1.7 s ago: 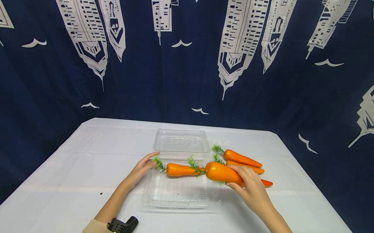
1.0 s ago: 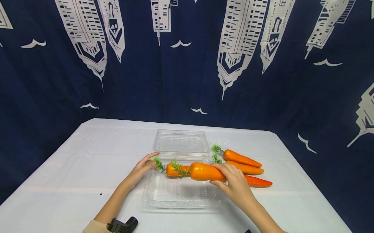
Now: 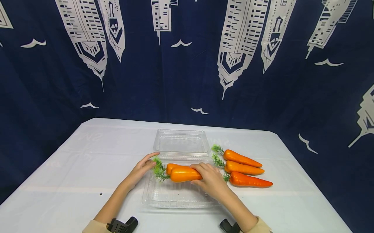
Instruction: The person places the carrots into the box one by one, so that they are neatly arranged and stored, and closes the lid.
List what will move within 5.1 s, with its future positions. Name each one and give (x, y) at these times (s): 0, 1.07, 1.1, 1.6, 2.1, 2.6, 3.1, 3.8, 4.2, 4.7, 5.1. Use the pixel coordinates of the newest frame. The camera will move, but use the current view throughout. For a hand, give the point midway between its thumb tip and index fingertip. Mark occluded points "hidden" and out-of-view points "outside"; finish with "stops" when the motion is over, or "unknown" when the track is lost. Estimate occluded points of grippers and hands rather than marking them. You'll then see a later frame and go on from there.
orange toy carrot: (188, 174) (184, 181) stops
right hand: (194, 175) (190, 180) (190, 180) (190, 180) (188, 178) (191, 172) (209, 161) (241, 163) (253, 168) (255, 173) (254, 180)

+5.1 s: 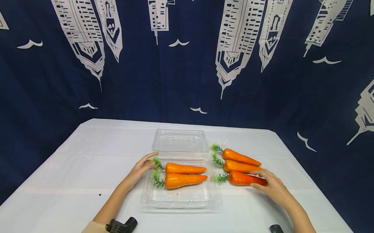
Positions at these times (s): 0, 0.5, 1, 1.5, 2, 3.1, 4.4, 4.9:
red-orange toy carrot: (247, 179) (247, 180) (247, 180) (247, 181) (246, 180) (251, 171) (242, 169) (231, 168)
right hand: (253, 178) (253, 181) (253, 181) (252, 181) (252, 180) (258, 174) (250, 171) (240, 171)

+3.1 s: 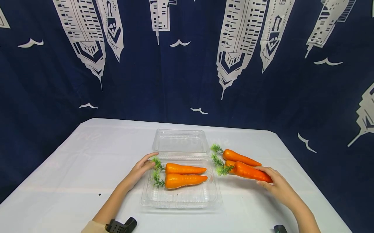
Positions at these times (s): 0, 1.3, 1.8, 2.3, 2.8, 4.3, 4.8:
red-orange toy carrot: (251, 172) (242, 170) (232, 169) (218, 172) (199, 178) (183, 190) (184, 192)
right hand: (258, 175) (250, 172) (240, 172) (226, 174) (209, 180) (193, 189) (192, 192)

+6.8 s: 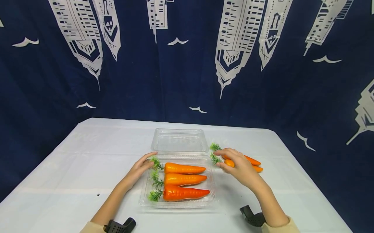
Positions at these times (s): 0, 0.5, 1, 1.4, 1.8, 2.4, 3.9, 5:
orange toy carrot: (233, 164) (233, 164) (233, 164) (233, 164) (240, 168) (240, 168) (241, 169) (243, 165)
right hand: (219, 160) (234, 153) (243, 157) (244, 162) (244, 166) (242, 168) (243, 169) (246, 166)

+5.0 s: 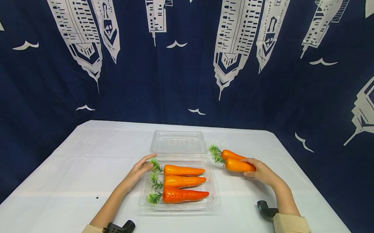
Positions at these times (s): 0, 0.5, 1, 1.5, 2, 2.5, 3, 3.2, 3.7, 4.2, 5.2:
orange toy carrot: (241, 166) (243, 163) (243, 162) (241, 160) (236, 158) (225, 159) (213, 162) (208, 164) (198, 168) (193, 171) (190, 171)
right hand: (245, 167) (247, 165) (247, 163) (245, 161) (239, 160) (228, 160) (217, 163) (213, 165) (204, 169) (201, 172) (207, 172)

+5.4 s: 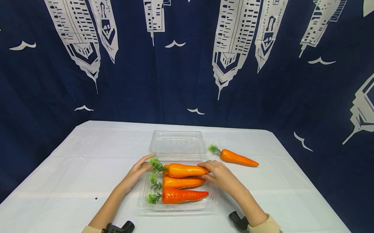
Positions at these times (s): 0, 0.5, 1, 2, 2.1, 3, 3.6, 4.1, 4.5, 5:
right hand: (204, 171) (201, 171) (201, 172) (207, 166) (210, 164) (233, 154) (242, 155) (244, 157) (246, 160) (245, 161)

